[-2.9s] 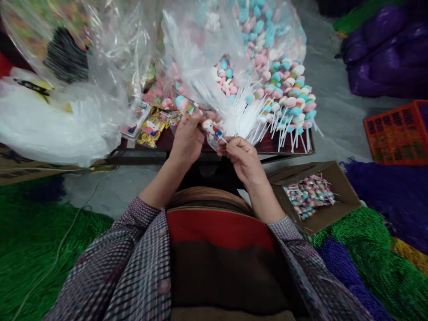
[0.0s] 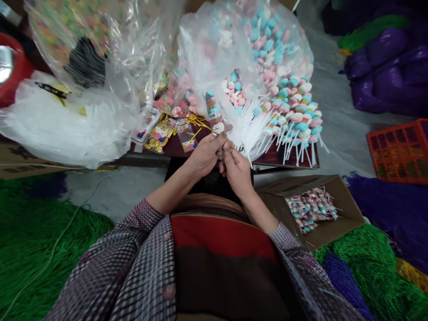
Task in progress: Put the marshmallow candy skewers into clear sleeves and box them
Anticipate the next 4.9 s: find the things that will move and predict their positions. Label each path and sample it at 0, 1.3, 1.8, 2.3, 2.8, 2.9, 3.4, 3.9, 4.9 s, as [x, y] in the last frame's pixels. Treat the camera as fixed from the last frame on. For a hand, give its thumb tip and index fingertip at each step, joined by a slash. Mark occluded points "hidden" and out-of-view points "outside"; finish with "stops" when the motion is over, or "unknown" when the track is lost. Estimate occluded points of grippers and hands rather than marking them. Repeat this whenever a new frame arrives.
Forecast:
sleeved marshmallow skewer: [214, 112] [210, 122] [161, 105] [164, 106] [167, 110] [168, 110] [192, 112] [200, 111] [220, 113]
gold twist tie: hidden hidden hidden hidden [204, 129] [204, 132] [195, 130] [200, 132] [212, 134]
left hand: [231, 129]/[231, 133] [206, 136]/[201, 146] [168, 119]/[174, 129] [172, 117]/[176, 130] [175, 119]/[178, 131] [176, 120]/[179, 131] [196, 126]/[191, 136] unknown
right hand: [223, 148]/[217, 161] [207, 122]/[202, 120] [197, 131]/[196, 134] [199, 134]/[197, 135] [200, 131]/[201, 133] [200, 130]/[204, 131] [195, 130]/[193, 133] [201, 132]/[199, 137] [212, 132]/[213, 138]

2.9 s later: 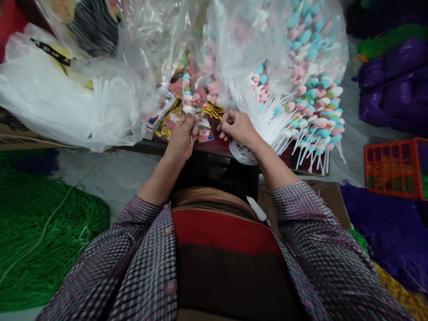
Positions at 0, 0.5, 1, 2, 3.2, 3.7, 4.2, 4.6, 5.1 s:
sleeved marshmallow skewer: [187, 95] [215, 100] [223, 100] [247, 106] [228, 118] [265, 196] hidden hidden hidden
clear printed candy sleeve: [205, 130] [205, 130] [205, 130] [205, 130] [205, 130] [205, 130] [209, 128] [204, 125] [212, 122]
gold twist tie: [220, 124] [214, 121] [219, 125] [233, 129] [230, 142] [286, 184] hidden hidden hidden
left hand: [193, 107]/[195, 120] [216, 117]/[209, 128] unknown
right hand: [216, 122]/[221, 123] [215, 122]/[211, 124] [221, 124]/[217, 129] [235, 126]/[232, 132] [236, 136]/[235, 138] [282, 186]/[280, 185] unknown

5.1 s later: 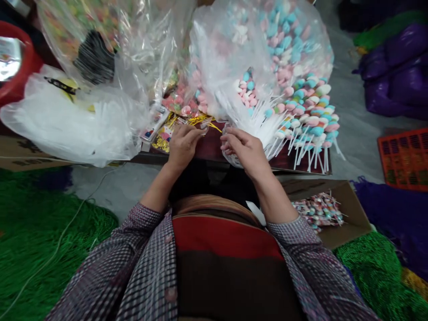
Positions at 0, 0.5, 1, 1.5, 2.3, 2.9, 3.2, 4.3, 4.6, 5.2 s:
pink-topped marshmallow skewer: hidden hidden hidden hidden hidden [331, 124] [331, 125] [357, 110] [304, 138] [300, 102]
clear printed candy sleeve: [203, 131] [229, 124] [221, 139] [235, 145] [258, 150] [244, 131] [248, 134] [235, 129] [230, 133] [237, 140]
clear printed candy sleeve: hidden [204, 131] [203, 120] [171, 132] stops
left hand: [200, 133]/[203, 133] [210, 136]/[206, 119] [216, 123]/[216, 127] [232, 146]/[223, 150] [248, 149]/[240, 149] [226, 127]/[220, 133] [232, 125]/[219, 138] [220, 118]/[215, 137] [218, 118]/[213, 138] [221, 123]/[219, 142]
right hand: [225, 133]/[221, 131] [235, 113]/[232, 108] [225, 139]/[227, 132] [235, 138]/[237, 141] [259, 138]/[252, 137] [339, 140]/[333, 147] [338, 138]/[326, 141] [366, 139]/[347, 145] [340, 164]/[334, 162] [298, 160]/[288, 156]

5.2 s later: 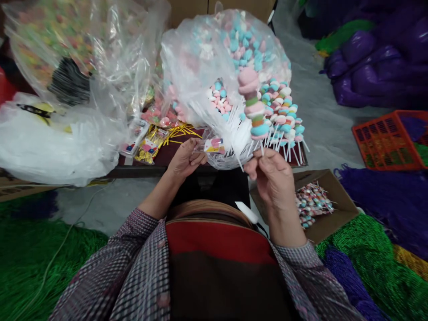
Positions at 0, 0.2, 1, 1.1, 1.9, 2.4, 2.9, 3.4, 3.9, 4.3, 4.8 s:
pink-topped marshmallow skewer: [254, 107] [265, 79] [240, 148] [238, 151] [226, 165] [225, 142] [234, 135] [224, 135] [214, 137] [214, 139] [211, 136]
clear printed candy sleeve: [211, 145] [211, 147] [199, 141] [202, 143] [209, 160] [206, 127] [218, 110] [210, 114] [197, 108] [191, 109] [191, 106]
left hand: [197, 131]/[197, 149] [197, 132]/[199, 146] [186, 131]/[185, 149] [188, 131]/[188, 148] [205, 142]/[202, 151] [177, 105]/[200, 106] [202, 131]/[222, 116] [217, 103]/[221, 107] [197, 89]/[213, 85] [201, 98]/[206, 107] [213, 104]/[215, 120]
right hand: [263, 157]/[256, 155] [257, 148]/[249, 148] [265, 172]/[258, 174] [264, 175]/[257, 175] [261, 175]/[255, 179] [246, 170]/[238, 175] [246, 166]/[236, 171] [241, 160]/[234, 162] [233, 163]/[226, 168] [238, 159]/[230, 165] [228, 156]/[223, 156]

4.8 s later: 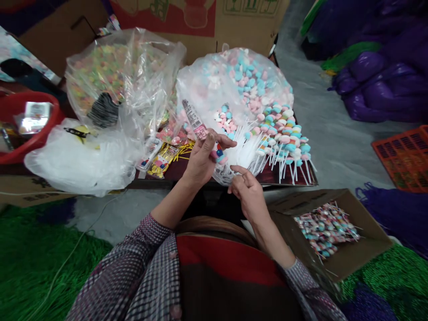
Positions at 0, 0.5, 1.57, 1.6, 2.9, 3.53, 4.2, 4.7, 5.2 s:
pink-topped marshmallow skewer: [217, 155] [215, 160] [200, 153] [199, 152] [223, 153] [201, 153] [234, 178] [211, 165] [139, 150]
clear printed candy sleeve: [200, 130] [200, 142] [197, 149] [196, 149] [223, 155] [201, 153] [235, 176] [211, 163] [138, 149]
left hand: [219, 129]/[221, 141] [202, 125]/[214, 129] [196, 136]/[205, 138] [198, 136]/[206, 141] [228, 178]/[231, 179] [216, 167]/[221, 165] [230, 196]/[228, 203] [209, 182]/[205, 189] [151, 157]/[158, 166]
right hand: [233, 173]/[229, 172] [236, 178]/[228, 176] [221, 179]/[215, 184] [220, 178]/[215, 183] [218, 189]/[216, 199] [213, 187]/[211, 193] [230, 178]/[228, 170] [197, 161]/[202, 155] [180, 158]/[183, 152]

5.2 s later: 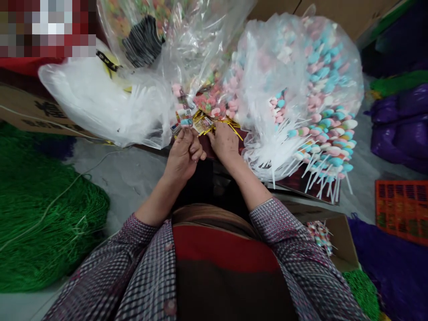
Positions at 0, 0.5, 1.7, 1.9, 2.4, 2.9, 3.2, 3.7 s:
pink-topped marshmallow skewer: [182, 107] [205, 113] [259, 150] [252, 141] [243, 132] [244, 170] [231, 141] [242, 192]
clear printed candy sleeve: [181, 105] [205, 111] [261, 148] [254, 138] [245, 129] [239, 179] [230, 138] [242, 193]
gold twist tie: hidden [238, 132] [241, 167] [240, 159] [233, 151] [253, 145] [241, 167] [256, 170]
left hand: [191, 120]/[195, 133] [210, 129]/[210, 141] [241, 162]/[233, 176] [241, 153]/[237, 169] [236, 147]/[229, 162] [235, 152]/[249, 184] [209, 120]/[235, 162] [252, 187]/[256, 183]
right hand: [209, 132]/[212, 127] [239, 132]/[237, 137] [242, 166]/[231, 162] [240, 154]/[235, 157] [236, 152]/[232, 156] [256, 148]/[247, 150] [245, 160]/[238, 161] [256, 172]/[251, 174]

